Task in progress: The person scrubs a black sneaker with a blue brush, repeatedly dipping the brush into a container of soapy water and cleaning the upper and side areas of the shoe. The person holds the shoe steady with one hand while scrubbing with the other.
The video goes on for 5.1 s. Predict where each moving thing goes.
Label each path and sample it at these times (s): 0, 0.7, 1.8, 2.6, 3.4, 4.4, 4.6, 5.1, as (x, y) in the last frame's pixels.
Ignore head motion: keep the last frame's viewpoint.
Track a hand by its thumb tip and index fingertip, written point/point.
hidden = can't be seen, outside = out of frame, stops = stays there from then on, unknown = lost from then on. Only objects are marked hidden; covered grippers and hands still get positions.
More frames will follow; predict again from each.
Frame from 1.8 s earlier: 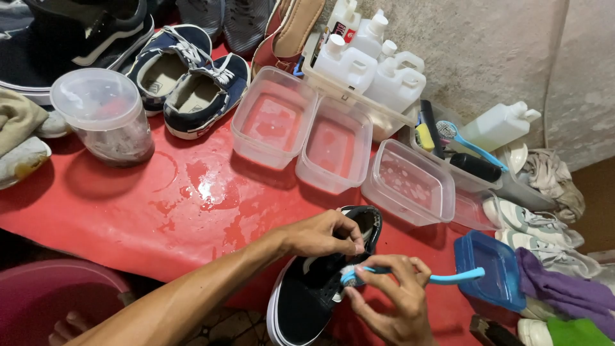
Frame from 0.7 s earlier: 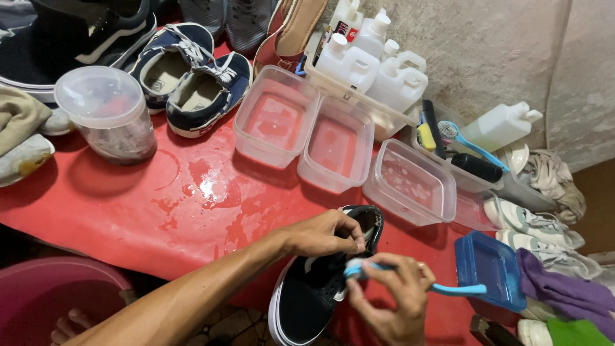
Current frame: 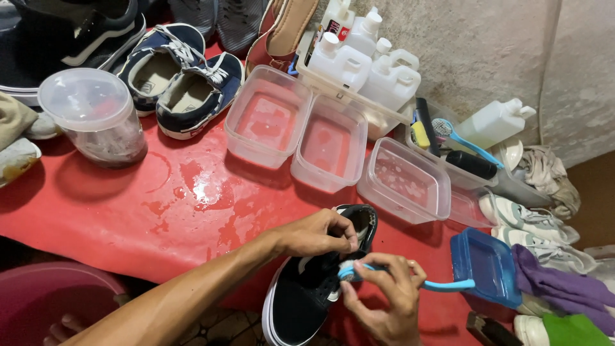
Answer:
blue long-handled scrub brush: (406, 280) (418, 282) (416, 288) (395, 308) (405, 302) (411, 275) (409, 275) (407, 281)
right hand: (341, 284)/(353, 269) (376, 270)/(385, 255) (348, 276)/(361, 266) (322, 305)/(332, 292) (332, 290)/(341, 275) (350, 275)/(366, 266) (350, 281)/(362, 269) (345, 281)/(359, 268)

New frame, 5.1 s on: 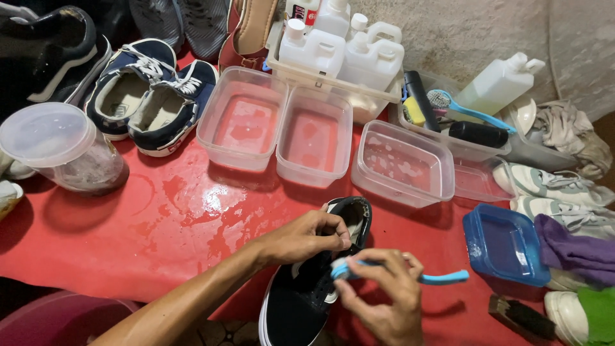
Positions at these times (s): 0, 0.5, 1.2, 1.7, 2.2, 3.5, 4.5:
black sneaker with white stripe: (310, 275) (312, 275) (312, 275) (311, 275) (312, 276) (326, 267) (326, 267)
blue long-handled scrub brush: (400, 276) (435, 279) (423, 281) (409, 282) (388, 300) (426, 246) (423, 171)
right hand: (335, 282)/(347, 267) (382, 262)/(395, 251) (360, 260)/(374, 250) (344, 273)/(358, 259) (312, 306)/(319, 291) (413, 261)/(411, 248) (461, 184)/(436, 171)

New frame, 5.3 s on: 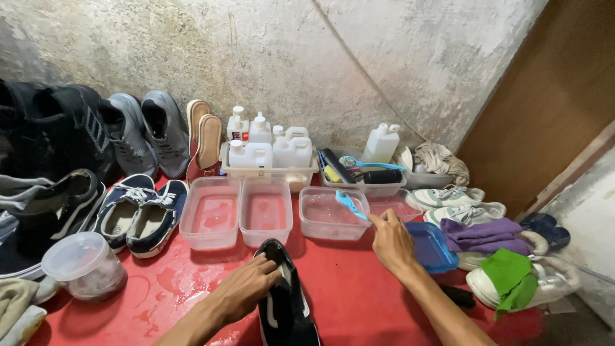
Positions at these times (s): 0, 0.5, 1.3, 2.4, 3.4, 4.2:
black sneaker with white stripe: (285, 300) (276, 310) (276, 313) (276, 313) (282, 305) (285, 307)
blue long-handled scrub brush: (359, 213) (405, 224) (441, 256) (389, 268) (328, 321) (343, 299)
left hand: (266, 283)/(268, 289) (278, 335)/(276, 321) (278, 332)/(278, 311) (279, 317)/(282, 308) (290, 319)/(287, 293) (274, 329)/(279, 296)
right hand: (385, 228)/(368, 214) (421, 233)/(418, 226) (459, 260)/(448, 256) (400, 278)/(395, 266) (290, 319)/(286, 288) (302, 311)/(299, 284)

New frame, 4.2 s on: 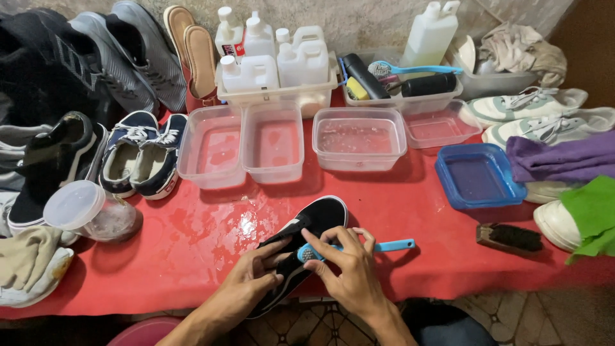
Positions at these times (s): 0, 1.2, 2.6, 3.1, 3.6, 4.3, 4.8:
blue long-handled scrub brush: (357, 250) (330, 255) (335, 254) (334, 254) (333, 254) (330, 258) (362, 244)
left hand: (279, 277)/(286, 240) (278, 274)/(287, 261) (277, 268)/(284, 267) (276, 267)/(282, 267) (279, 268)/(286, 265) (277, 270)/(286, 267) (282, 272)/(289, 241)
right hand: (306, 263)/(303, 232) (282, 278)/(288, 261) (290, 272)/(295, 254) (290, 269)/(297, 252) (289, 271)/(295, 252) (286, 280)/(290, 260) (318, 252)/(323, 233)

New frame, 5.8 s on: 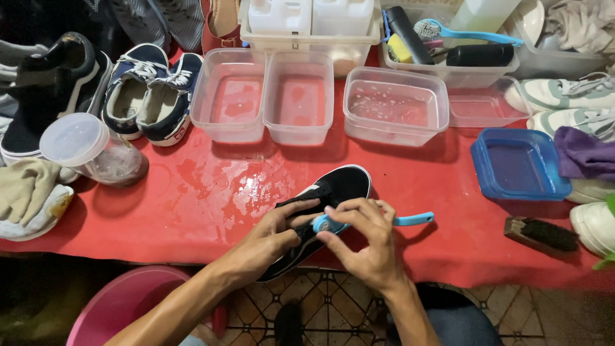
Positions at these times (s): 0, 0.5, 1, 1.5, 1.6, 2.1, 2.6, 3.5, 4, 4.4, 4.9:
blue long-handled scrub brush: (373, 222) (366, 226) (374, 224) (378, 221) (382, 223) (364, 227) (371, 226) (368, 228) (356, 234) (361, 231) (405, 221)
left hand: (297, 244)/(321, 203) (295, 244)/(321, 203) (295, 244)/(320, 202) (301, 227)/(321, 202) (307, 221)/(322, 202) (303, 221)/(320, 202) (286, 237)/(319, 203) (289, 225)/(320, 202) stops
right hand: (319, 236)/(326, 216) (311, 243)/(318, 224) (316, 237)/(325, 216) (324, 233)/(329, 213) (327, 232)/(333, 214) (308, 243)/(315, 225) (314, 234)/(321, 215) (312, 231)/(319, 211) (295, 245)/(300, 225) (306, 237)/(312, 215) (347, 214)/(357, 197)

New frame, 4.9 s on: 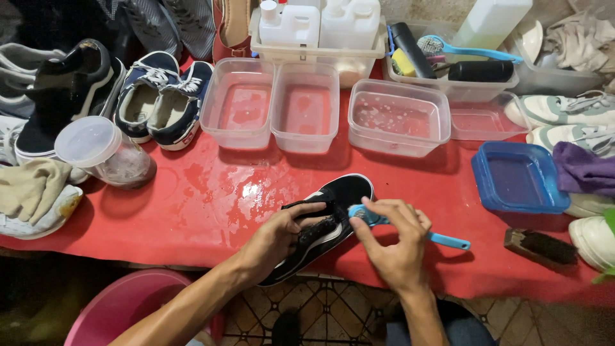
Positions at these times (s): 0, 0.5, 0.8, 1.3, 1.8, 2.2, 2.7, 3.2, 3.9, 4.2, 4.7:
blue long-handled scrub brush: (408, 229) (406, 228) (406, 226) (396, 224) (399, 223) (406, 221) (387, 227) (399, 226) (393, 224) stops
left hand: (298, 230)/(327, 208) (314, 232)/(332, 201) (308, 236)/(332, 201) (317, 237)/(333, 202) (314, 235)/(333, 204) (315, 235)/(335, 204) (311, 229)/(334, 204) (311, 230)/(334, 204) (309, 231)/(333, 204) (310, 230)/(334, 205) (316, 249)/(334, 204)
right hand: (352, 221)/(362, 204) (353, 227)/(358, 209) (350, 227)/(357, 208) (339, 227)/(344, 207) (333, 232)/(338, 213) (345, 221)/(351, 203) (323, 238)/(327, 221) (334, 228)/(337, 210) (332, 236)/(341, 215) (333, 238)/(344, 223) (328, 236)/(339, 222)

